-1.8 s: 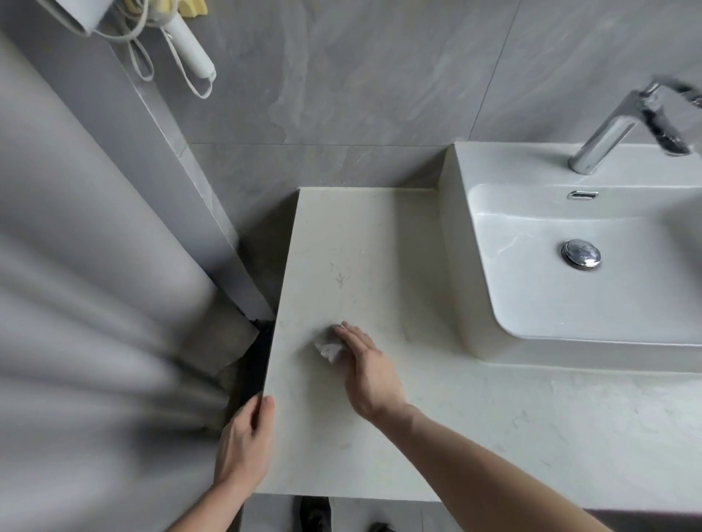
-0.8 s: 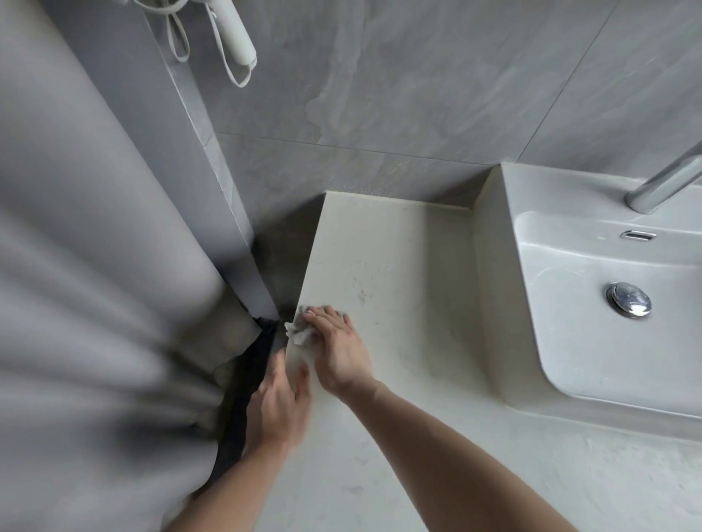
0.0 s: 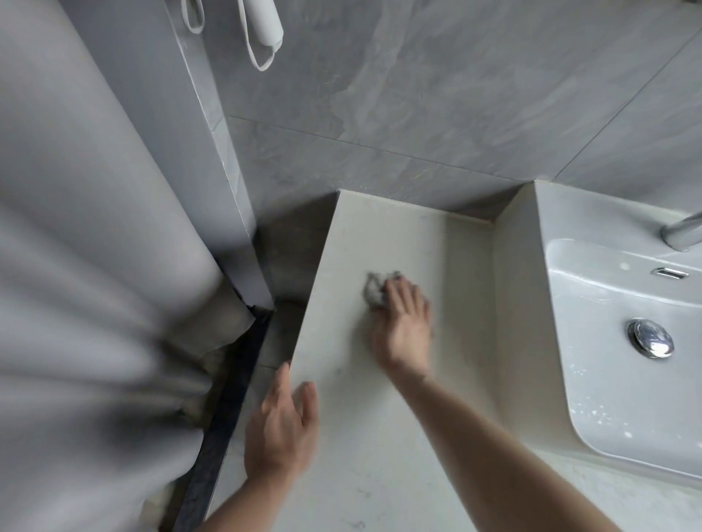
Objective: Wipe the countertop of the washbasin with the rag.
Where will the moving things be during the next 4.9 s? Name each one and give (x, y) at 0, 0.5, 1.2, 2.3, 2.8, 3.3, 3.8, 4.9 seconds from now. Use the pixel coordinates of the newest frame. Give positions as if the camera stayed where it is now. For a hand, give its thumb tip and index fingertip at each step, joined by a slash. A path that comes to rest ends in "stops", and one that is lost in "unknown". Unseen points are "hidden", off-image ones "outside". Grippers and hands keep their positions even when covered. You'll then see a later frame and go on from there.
small gray rag: (380, 289) (420, 263) (305, 301) (305, 285) (462, 230) (312, 228) (448, 225) (392, 227)
right hand: (384, 316)/(389, 288) (431, 279)/(425, 258) (321, 314)/(307, 291) (322, 294)/(303, 274) (462, 241)/(467, 231) (326, 247)/(318, 228) (458, 239)/(453, 223) (412, 246)/(400, 219)

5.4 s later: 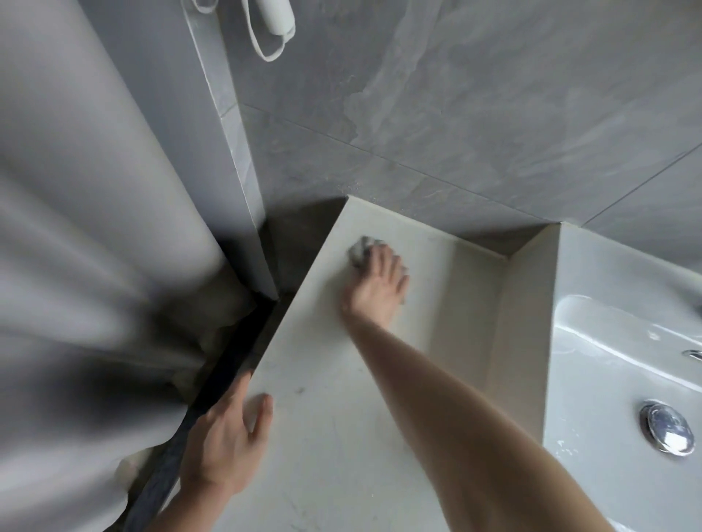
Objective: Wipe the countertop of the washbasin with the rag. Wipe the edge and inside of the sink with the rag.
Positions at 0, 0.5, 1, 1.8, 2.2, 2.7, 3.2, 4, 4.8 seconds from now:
small gray rag: (364, 251) (360, 273) (480, 272) (431, 410) (473, 332) (540, 241) (515, 432) (509, 491) (551, 515)
left hand: (268, 396)/(249, 372) (268, 396)/(248, 371) (266, 395)/(246, 372) (265, 400)/(247, 375) (329, 387)/(328, 332) (372, 410)/(367, 338) (371, 407)/(364, 340) (363, 416)/(372, 338) (466, 414)/(449, 377)
right hand: (360, 286)/(374, 251) (386, 289)/(366, 260) (491, 267)/(483, 267) (458, 454)/(430, 407) (490, 339)/(468, 332) (534, 281)/(531, 265) (530, 493)/(509, 456) (477, 529)/(466, 513) outside/(560, 516)

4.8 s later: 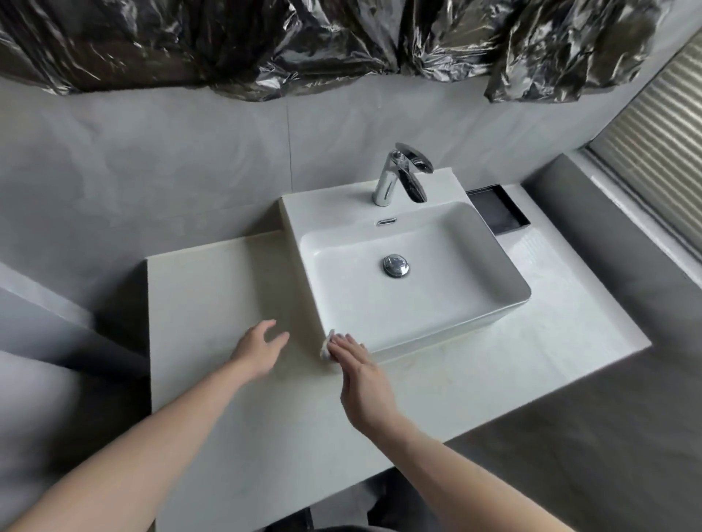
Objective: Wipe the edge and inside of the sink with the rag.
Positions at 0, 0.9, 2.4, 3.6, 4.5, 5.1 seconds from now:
small gray rag: (328, 346) (394, 355) (456, 335) (421, 345) (522, 296) (498, 222)
left hand: (286, 334)/(274, 323) (318, 318)/(319, 314) (321, 317)/(323, 312) (321, 318)/(324, 311) (324, 321)/(322, 313) (327, 323)/(338, 307)
right hand: (354, 368)/(331, 342) (417, 362)/(391, 347) (474, 330)/(473, 325) (443, 321)/(427, 317) (533, 293)/(517, 287) (505, 238)/(505, 235)

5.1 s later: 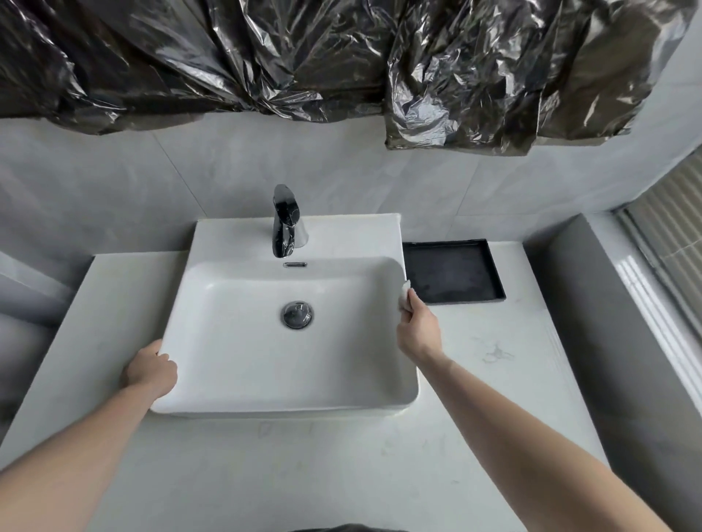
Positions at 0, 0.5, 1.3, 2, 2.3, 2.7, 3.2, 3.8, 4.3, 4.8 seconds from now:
small gray rag: (406, 295) (403, 288) (404, 290) (410, 294) (418, 354) (413, 310) (415, 322) (373, 227) (348, 231) (328, 239)
left hand: (166, 363)/(183, 349) (160, 368)/(166, 349) (161, 369)/(158, 347) (159, 366)/(162, 349) (160, 366)/(167, 356) (161, 363)/(161, 351) stops
right hand: (412, 316)/(408, 314) (413, 307)/(399, 277) (408, 306)/(405, 274) (410, 295)/(397, 303) (417, 352)/(398, 350) (414, 313)/(403, 323) (415, 329)/(398, 318) (371, 249)/(365, 233) (354, 245)/(346, 228) (307, 260)/(314, 240)

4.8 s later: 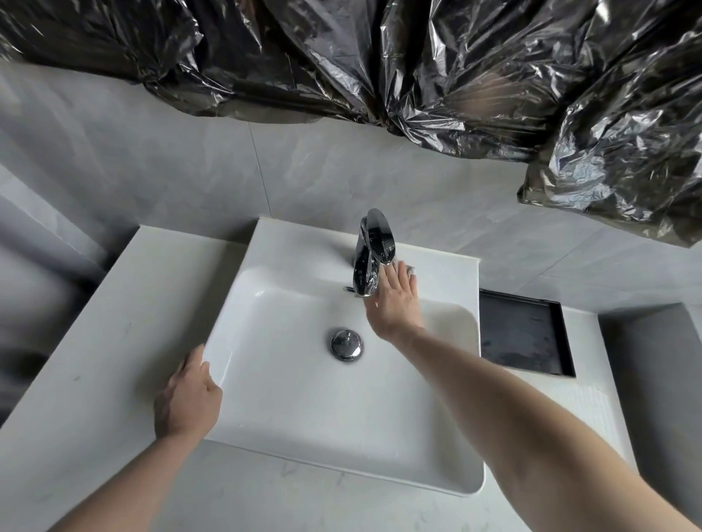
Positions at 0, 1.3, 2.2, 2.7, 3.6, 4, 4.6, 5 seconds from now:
small gray rag: (399, 271) (448, 268) (306, 251) (313, 241) (323, 245) (244, 255) (212, 304) (197, 365)
left hand: (200, 371)/(199, 353) (205, 365)/(204, 348) (209, 364)/(208, 349) (212, 368)/(207, 350) (210, 364)/(206, 345) (209, 363)/(204, 343) (187, 359)/(200, 372) (197, 358)/(212, 369)
right hand: (373, 290)/(381, 267) (442, 281)/(451, 263) (307, 271)/(306, 252) (320, 257)/(321, 228) (335, 269)/(332, 236) (252, 279)/(244, 250) (230, 319)/(213, 297) (208, 378)/(186, 378)

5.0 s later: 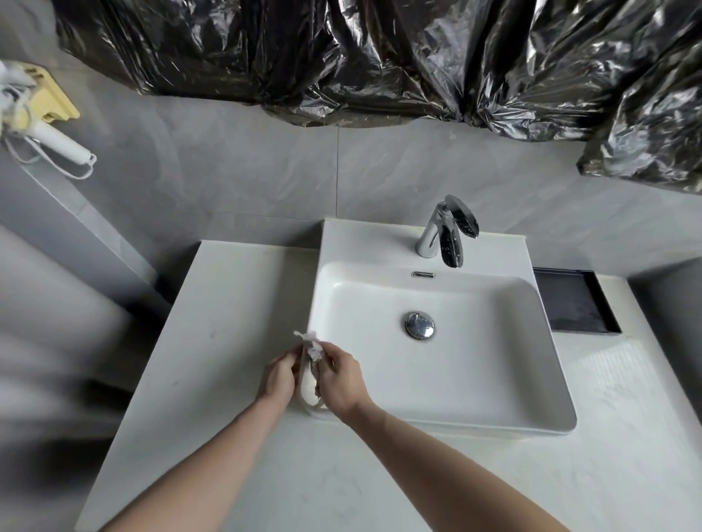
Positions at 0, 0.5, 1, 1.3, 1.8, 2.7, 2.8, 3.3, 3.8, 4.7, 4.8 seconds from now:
small gray rag: (310, 347) (464, 414) (339, 385) (399, 407) (470, 397) (497, 399) (458, 391) (521, 422) (525, 365) (459, 286) (423, 282)
left hand: (301, 345)/(313, 355) (302, 359)/(301, 381) (304, 357)/(306, 374) (303, 357)/(300, 377) (303, 357)/(307, 371) stops
right hand: (322, 358)/(304, 359) (485, 412)/(474, 423) (349, 394)/(334, 388) (423, 412)/(420, 427) (475, 400)/(479, 416) (512, 399)/(513, 417) (476, 394)/(465, 402) (559, 431)/(549, 437) (535, 364)/(525, 363) (475, 288)/(466, 295) (433, 286)/(424, 287)

